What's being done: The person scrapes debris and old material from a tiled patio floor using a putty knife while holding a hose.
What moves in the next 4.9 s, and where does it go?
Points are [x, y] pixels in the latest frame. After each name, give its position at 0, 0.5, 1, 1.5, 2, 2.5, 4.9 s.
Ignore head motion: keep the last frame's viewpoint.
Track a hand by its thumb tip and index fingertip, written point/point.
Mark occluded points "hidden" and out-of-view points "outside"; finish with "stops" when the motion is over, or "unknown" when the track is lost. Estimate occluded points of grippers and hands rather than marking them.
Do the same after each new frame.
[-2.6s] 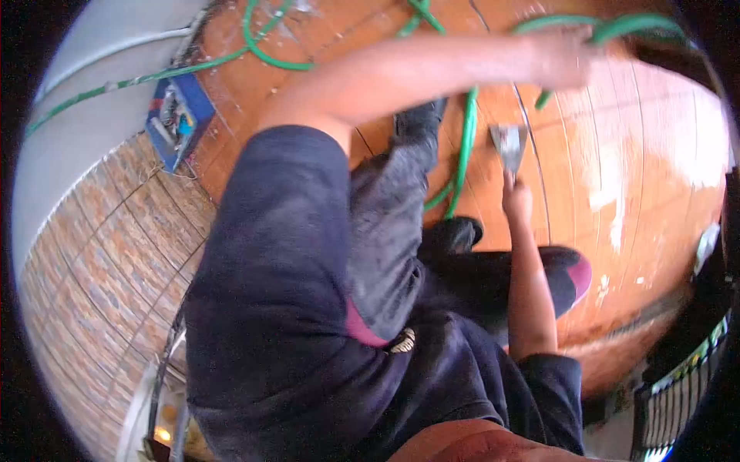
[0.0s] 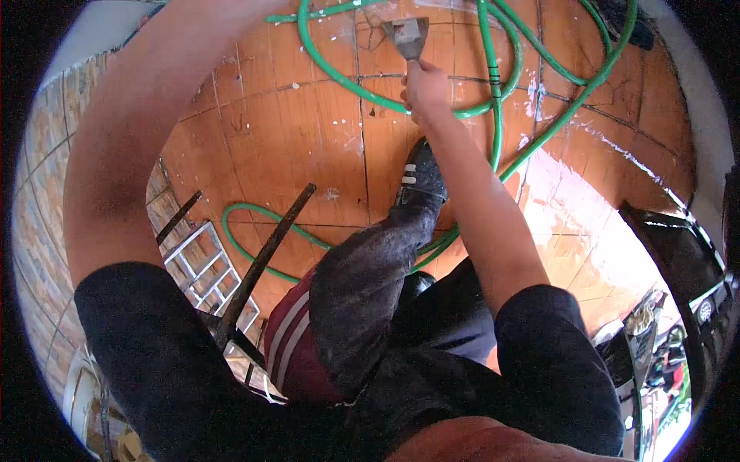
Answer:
metal putty knife: hidden hidden [448, 35] [476, 17] outside outside hidden
green garden hose: hidden hidden [597, 79] [593, 93] [584, 65] [572, 35] hidden

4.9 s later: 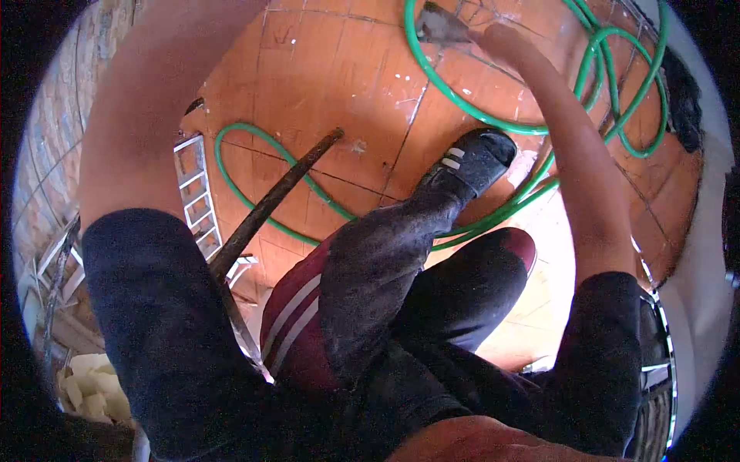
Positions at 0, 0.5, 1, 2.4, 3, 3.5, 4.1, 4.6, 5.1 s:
metal putty knife: hidden hidden [525, 86] [530, 41] [557, 18] [562, 9] outside outside outside
green garden hose: hidden hidden [649, 130] [695, 89] [693, 78] [688, 92] [654, 15] [649, 8] hidden

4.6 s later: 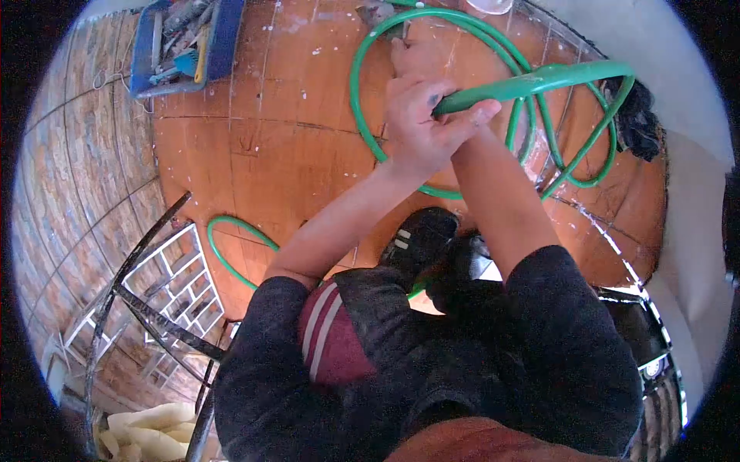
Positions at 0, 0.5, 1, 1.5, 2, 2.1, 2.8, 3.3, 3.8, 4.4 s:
metal putty knife: [380, 20] [442, 37] [468, 78] [527, 32] [529, 24] [521, 21] [494, 11] [499, 55] [489, 81] [497, 87]
green garden hose: [561, 75] [581, 79] [594, 94] [598, 116] [595, 110] [595, 109] [596, 106] [591, 95] [514, 10] [514, 10]
left hand: [485, 111]/[457, 98] [490, 112]/[467, 103] [513, 120]/[493, 110] [535, 137]/[516, 118] [532, 136]/[508, 122] [534, 133]/[508, 119] [530, 138]/[501, 122] [526, 121]/[498, 116] outside outside
right hand: [424, 57]/[426, 52] [437, 65]/[437, 72] [479, 105]/[481, 103] [531, 65]/[532, 79] [537, 46]/[546, 49] [532, 46]/[541, 47] [503, 31]/[510, 34] [507, 98]/[518, 94] [500, 115]/[507, 116] [509, 122]/[510, 128]

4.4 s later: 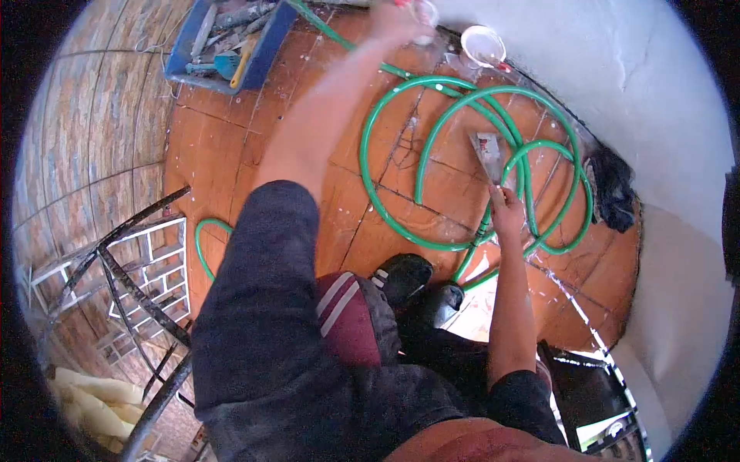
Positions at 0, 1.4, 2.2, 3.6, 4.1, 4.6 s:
metal putty knife: [489, 156] [503, 162] [499, 153] hidden hidden hidden
green garden hose: [509, 89] [509, 89] [509, 89] hidden [638, 165] [631, 169]
plastic cup with red brushes: [421, 21] [340, 18] hidden hidden hidden hidden
left hand: [430, 20]/[412, 14] [489, 62]/[464, 18] [386, 29]/[361, 2] unknown

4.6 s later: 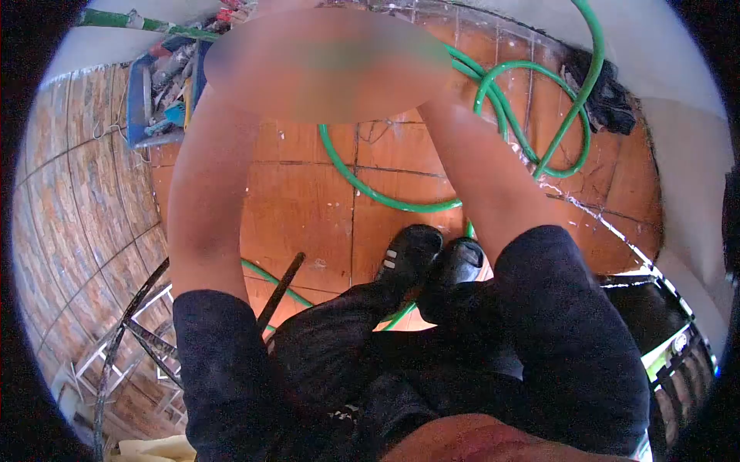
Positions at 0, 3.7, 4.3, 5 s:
green garden hose: [598, 44] [232, 200] [227, 87] [145, 112]
left hand: outside [274, 57]/[272, 36] [157, 101]/[153, 76] [166, 110]/[148, 93]
right hand: [382, 51]/[391, 53] [298, 173]/[309, 172] [259, 102]/[265, 104] [255, 91]/[260, 88]

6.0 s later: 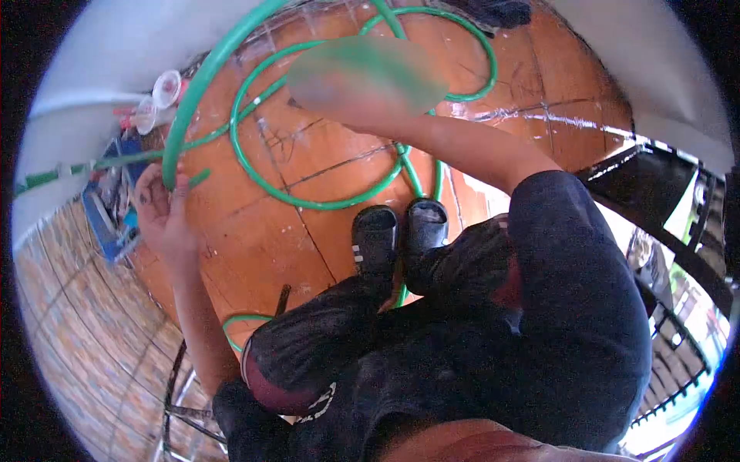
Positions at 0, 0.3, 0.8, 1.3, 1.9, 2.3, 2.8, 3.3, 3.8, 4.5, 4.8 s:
metal putty knife: hidden [441, 103] [463, 55] [454, 9] outside [398, 1] [519, 78] [524, 81] [518, 123] [503, 132] [485, 135]
green garden hose: [220, 58] [278, 21] outside [293, 46] [269, 46] [298, 25] outside [460, 78] [436, 27] [444, 14] [430, 7]
left hand: [179, 177]/[161, 165] [228, 123]/[209, 97] [232, 129]/[208, 98] [160, 188]/[138, 166] [206, 211]/[189, 191] [242, 193]/[239, 164] [256, 162]/[253, 136] [341, 140]/[347, 119] [311, 134]/[315, 105] [375, 137]/[386, 97] [366, 129]/[380, 92]
right hand: [335, 100]/[346, 103] [465, 109]/[462, 116] [467, 65]/[470, 63] [465, 10]/[470, 15] [383, 12]/[389, 10] [403, 23]/[405, 15] [521, 89]/[523, 93] [528, 88]/[533, 82] [521, 143]/[523, 143] [507, 145]/[501, 151] [488, 161]/[486, 166]

